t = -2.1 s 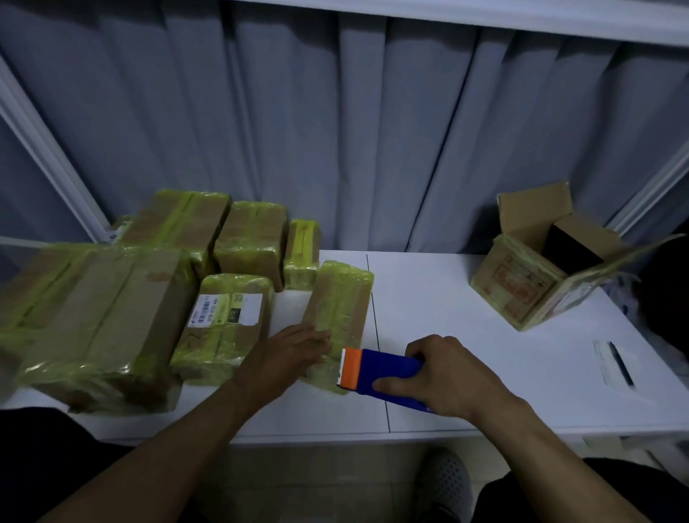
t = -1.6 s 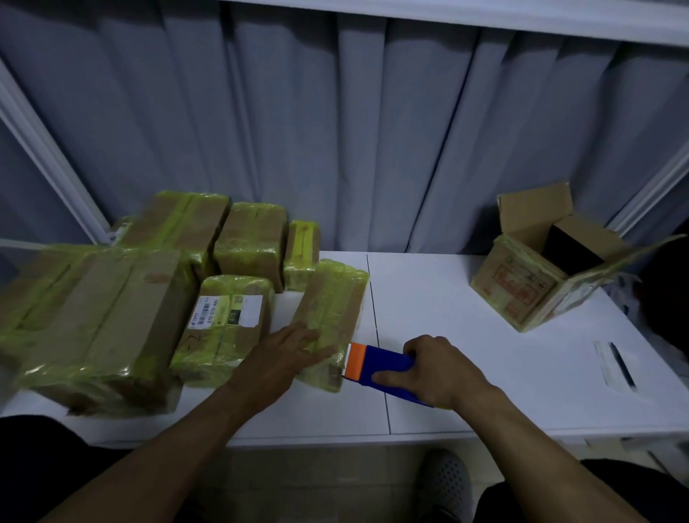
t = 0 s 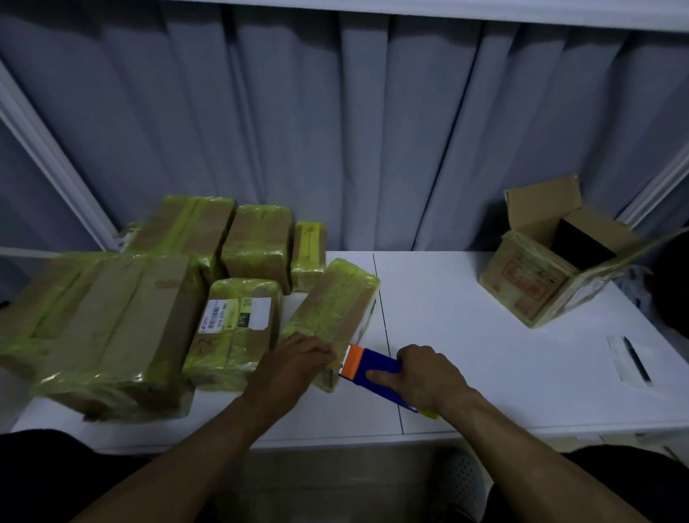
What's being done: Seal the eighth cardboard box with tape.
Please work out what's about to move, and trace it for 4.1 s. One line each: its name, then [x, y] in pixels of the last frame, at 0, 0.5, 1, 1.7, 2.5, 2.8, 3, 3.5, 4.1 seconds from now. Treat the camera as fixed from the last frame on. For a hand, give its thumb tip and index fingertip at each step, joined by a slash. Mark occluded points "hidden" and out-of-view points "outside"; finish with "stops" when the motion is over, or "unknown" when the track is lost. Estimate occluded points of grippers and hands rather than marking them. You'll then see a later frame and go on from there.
blue and orange tape dispenser: [382, 376] [368, 373] [395, 360] [418, 359] [390, 386] [383, 388] [381, 391] [373, 391] [382, 394]
narrow cardboard box with yellow tape: [332, 319] [326, 318] [327, 316] [346, 342] [342, 334] stops
left hand: [318, 371]/[334, 359] [321, 365]/[335, 353] [345, 366]/[329, 340] [340, 352]/[333, 326] [315, 358]/[327, 357] [310, 356]/[322, 365] [320, 367]/[326, 371] [312, 367]/[320, 375] [275, 364]/[281, 366]
right hand: [368, 373]/[399, 372] [358, 373]/[390, 365] [387, 357]/[418, 357] [407, 345]/[432, 363] [387, 389]/[415, 394] [380, 393]/[402, 394] [379, 395]/[400, 394] [373, 397]/[395, 399] [376, 397]/[401, 394]

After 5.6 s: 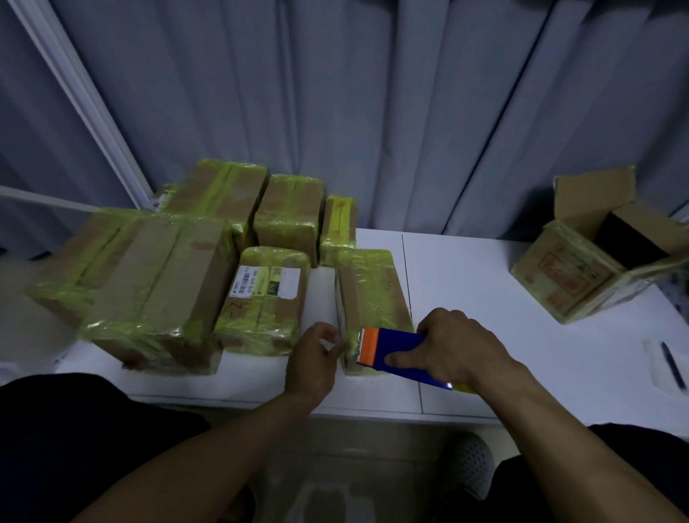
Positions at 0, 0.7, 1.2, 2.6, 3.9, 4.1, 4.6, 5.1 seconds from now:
blue and orange tape dispenser: [406, 356] [409, 358] [411, 362] [415, 362] [435, 371] [466, 372] [433, 364] [417, 366]
narrow cardboard box with yellow tape: [372, 307] [377, 307] [379, 308] [372, 302] [377, 303] [380, 304] [375, 302] [363, 296]
left hand: [341, 346]/[340, 337] [350, 343]/[355, 332] [356, 353]/[362, 332] [350, 345]/[360, 331] [361, 336]/[362, 333] [366, 335]/[365, 332] [360, 354]/[376, 329] [346, 339]/[358, 327]
right hand: [385, 361]/[419, 338] [389, 364]/[421, 342] [393, 367]/[423, 351] [402, 366]/[429, 354] [423, 373]/[453, 372] [453, 375]/[486, 375] [418, 363]/[446, 354] [406, 368]/[431, 362]

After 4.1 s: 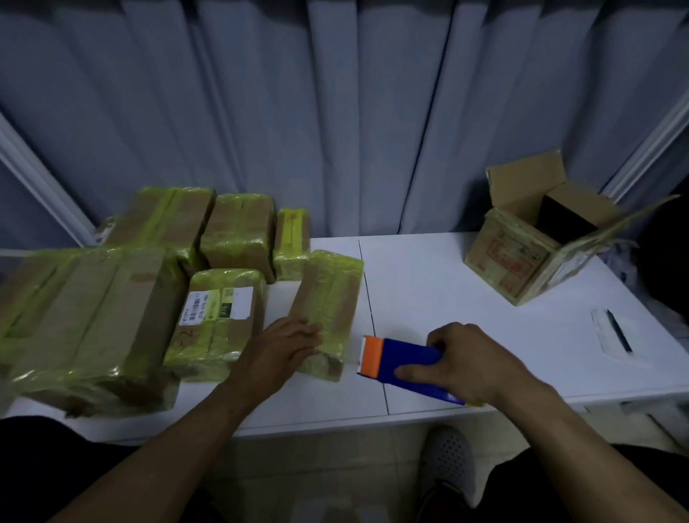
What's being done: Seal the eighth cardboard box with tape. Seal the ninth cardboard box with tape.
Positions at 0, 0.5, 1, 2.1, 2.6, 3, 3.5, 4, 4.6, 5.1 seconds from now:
blue and orange tape dispenser: [410, 368] [385, 365] [366, 369] [354, 368] [343, 358] [360, 343] [374, 344] [432, 315] [583, 301] [570, 287]
narrow cardboard box with yellow tape: [324, 313] [321, 311] [309, 307] [309, 305] [302, 304] [307, 301] [280, 307] [282, 295] [279, 286] [279, 286]
cardboard box with red print and white label: [543, 235] [543, 235] [543, 235] [543, 235] [543, 235] [543, 235] [543, 235] [543, 235] [545, 234] [523, 237]
left hand: [314, 345]/[317, 342] [314, 365]/[327, 338] [300, 352]/[309, 338] [302, 357]/[310, 339] [302, 348]/[309, 331] [329, 352]/[313, 323] [320, 342]/[299, 298] [353, 297]/[323, 265] [524, 245]/[516, 223] [520, 232]/[507, 235]
right hand: [396, 373]/[431, 368] [369, 366]/[398, 352] [353, 373]/[382, 363] [333, 365]/[367, 360] [334, 358]/[364, 349] [352, 342]/[385, 342] [357, 336]/[392, 340] [419, 303]/[449, 324] [571, 274]/[596, 305] [558, 264]/[582, 292]

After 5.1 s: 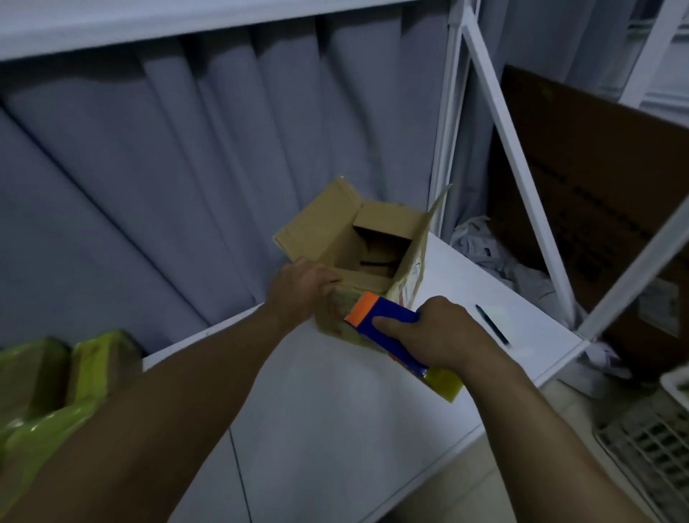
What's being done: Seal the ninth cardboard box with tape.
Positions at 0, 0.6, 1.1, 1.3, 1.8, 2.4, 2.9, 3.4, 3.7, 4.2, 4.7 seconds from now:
blue and orange tape dispenser: [397, 338] [258, 460] [156, 453] [162, 444] [151, 460] [136, 478] [144, 473] [133, 484] [146, 470] [143, 473] [120, 496]
cardboard box with red print and white label: [366, 270] [259, 359] [162, 472] [158, 479] [176, 499] [163, 520] outside outside stops
left hand: [338, 283]/[337, 282] [194, 409]/[209, 387] outside/[141, 461] outside/[121, 469] [104, 516]/[19, 464] [100, 519]/[85, 445] outside/[138, 476] outside/[109, 501] [11, 494]/[57, 487] [64, 499]/[87, 499] [54, 505]/[75, 520]
right hand: [374, 318]/[414, 335] [219, 421]/[273, 436] [113, 404]/[174, 416] [126, 394]/[180, 408] [104, 433]/[166, 440] [98, 459]/[165, 463] [101, 452]/[176, 456] [71, 474]/[172, 458] [86, 462]/[179, 448] [86, 464]/[181, 449] [57, 503]/[157, 471]

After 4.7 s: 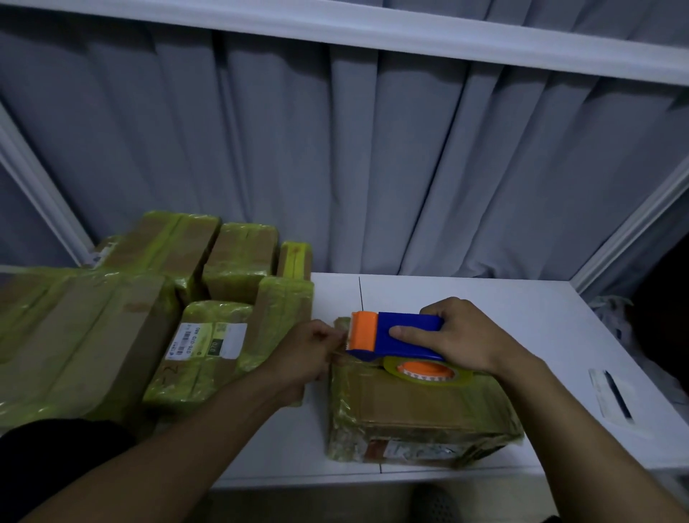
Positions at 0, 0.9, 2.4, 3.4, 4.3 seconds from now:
blue and orange tape dispenser: [407, 343] [416, 348] [463, 367] [447, 343] [472, 329]
cardboard box with red print and white label: [420, 397] [420, 397] [420, 397] [454, 393] [443, 368]
left hand: [344, 329]/[347, 345] [272, 370]/[276, 376] [372, 393]/[378, 388] [368, 340]/[384, 350] [368, 311]/[371, 310]
right hand: [395, 326]/[413, 342] [392, 337]/[425, 338] [433, 353]/[472, 357] [440, 328]/[465, 354] [454, 302]/[475, 325]

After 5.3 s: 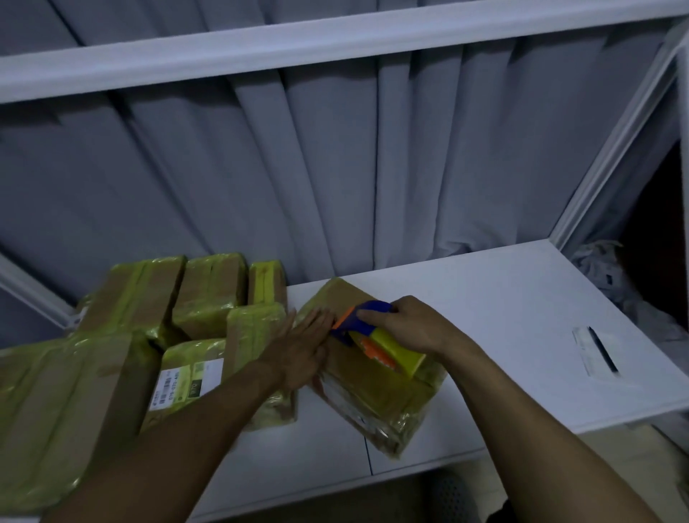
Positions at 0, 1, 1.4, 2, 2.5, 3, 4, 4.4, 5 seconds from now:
blue and orange tape dispenser: [377, 334] [409, 358] [406, 357] [438, 386] [413, 359] [444, 376] [431, 377] [448, 396] [471, 433]
cardboard box with red print and white label: [366, 369] [363, 369] [360, 365] [366, 363] [356, 341] [359, 337] [351, 325] stops
left hand: [325, 342]/[332, 309] [338, 350]/[353, 323] [346, 354]/[357, 325] [347, 346]/[360, 324] [377, 355]/[371, 319] [384, 377]/[369, 316] [380, 372]/[378, 316] [380, 371]/[376, 316] [391, 381]/[392, 321]
right hand: [358, 310]/[380, 334] [392, 319]/[412, 347] [393, 321]/[410, 349] [425, 348]/[445, 381] [404, 319]/[422, 350] [441, 340]/[466, 376] [413, 349]/[437, 382] [431, 369]/[452, 402] [449, 401]/[479, 438]

